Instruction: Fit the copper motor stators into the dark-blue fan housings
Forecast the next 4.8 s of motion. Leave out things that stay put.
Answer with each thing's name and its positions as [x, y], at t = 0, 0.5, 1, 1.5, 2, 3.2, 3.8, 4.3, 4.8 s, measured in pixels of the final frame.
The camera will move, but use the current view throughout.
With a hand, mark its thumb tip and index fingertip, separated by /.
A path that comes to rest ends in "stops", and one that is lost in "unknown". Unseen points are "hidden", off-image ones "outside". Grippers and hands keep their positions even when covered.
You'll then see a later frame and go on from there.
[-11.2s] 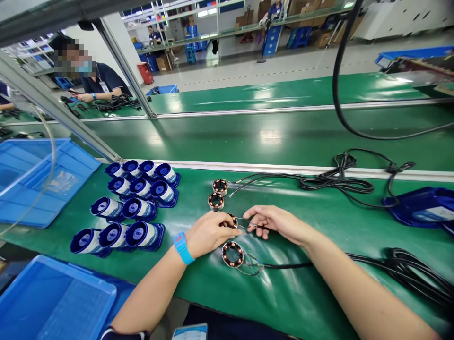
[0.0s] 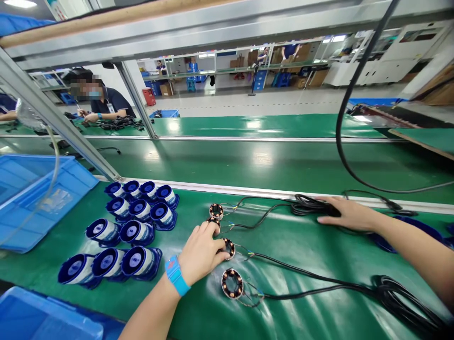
copper motor stator with black cable: [216, 212] [216, 210] [233, 216] [244, 206] [260, 201] hidden [278, 198] stops
copper motor stator with black cable: [214, 225] [219, 227] [228, 230] [228, 230] [228, 230] [228, 230] [246, 212] [247, 219] [253, 216]
dark-blue fan housing: [164, 216] [164, 216] [167, 215] [219, 207] [252, 209] [271, 208] [275, 203] stops
dark-blue fan housing: [167, 195] [167, 195] [167, 195] [167, 195] [167, 195] [184, 202] [243, 221] [245, 224] [251, 221]
left hand: [229, 255]/[224, 252] [229, 250]/[227, 252] [174, 217]/[165, 198] [221, 214]/[219, 184] [258, 222]/[249, 177] [186, 203]/[181, 186] [249, 235]/[244, 186] [235, 234]/[241, 194] [162, 267]/[161, 227]

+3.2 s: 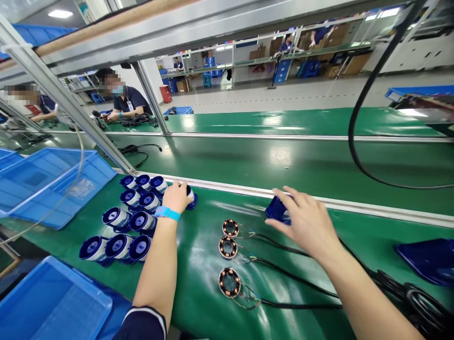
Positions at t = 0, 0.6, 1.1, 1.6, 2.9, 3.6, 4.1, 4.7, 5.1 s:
copper motor stator with black cable: [230, 229] [249, 212] [250, 218] [256, 216] [260, 221] stops
copper motor stator with black cable: [228, 247] [228, 247] [228, 247] [228, 247] [244, 246] [260, 277] [252, 271] stops
copper motor stator with black cable: [229, 282] [229, 282] [229, 282] [229, 282] [229, 282] [229, 282] [229, 282] [252, 329] [241, 317]
dark-blue fan housing: [189, 196] [245, 220] [247, 223] [253, 221] [258, 226] stops
dark-blue fan housing: [141, 248] [141, 248] [141, 248] [141, 248] [241, 255] [255, 284] [246, 278] [247, 282] [247, 282]
dark-blue fan housing: [120, 247] [120, 247] [120, 247] [120, 247] [120, 247] [120, 247] [120, 247] [209, 314] [229, 323]
left hand: [191, 197]/[186, 181] [251, 235]/[249, 185] [236, 233]/[245, 192] [164, 255]/[164, 219] [251, 275]/[242, 214] [252, 331]/[239, 246] [168, 258]/[146, 236] outside/[212, 274] outside/[227, 275]
right hand: [266, 219]/[270, 195] [259, 220]/[253, 209] [247, 224]/[256, 205] [249, 224]/[253, 204] [252, 258]/[244, 240] [256, 294]/[260, 264] [247, 285]/[252, 257] outside/[250, 318] outside/[238, 303]

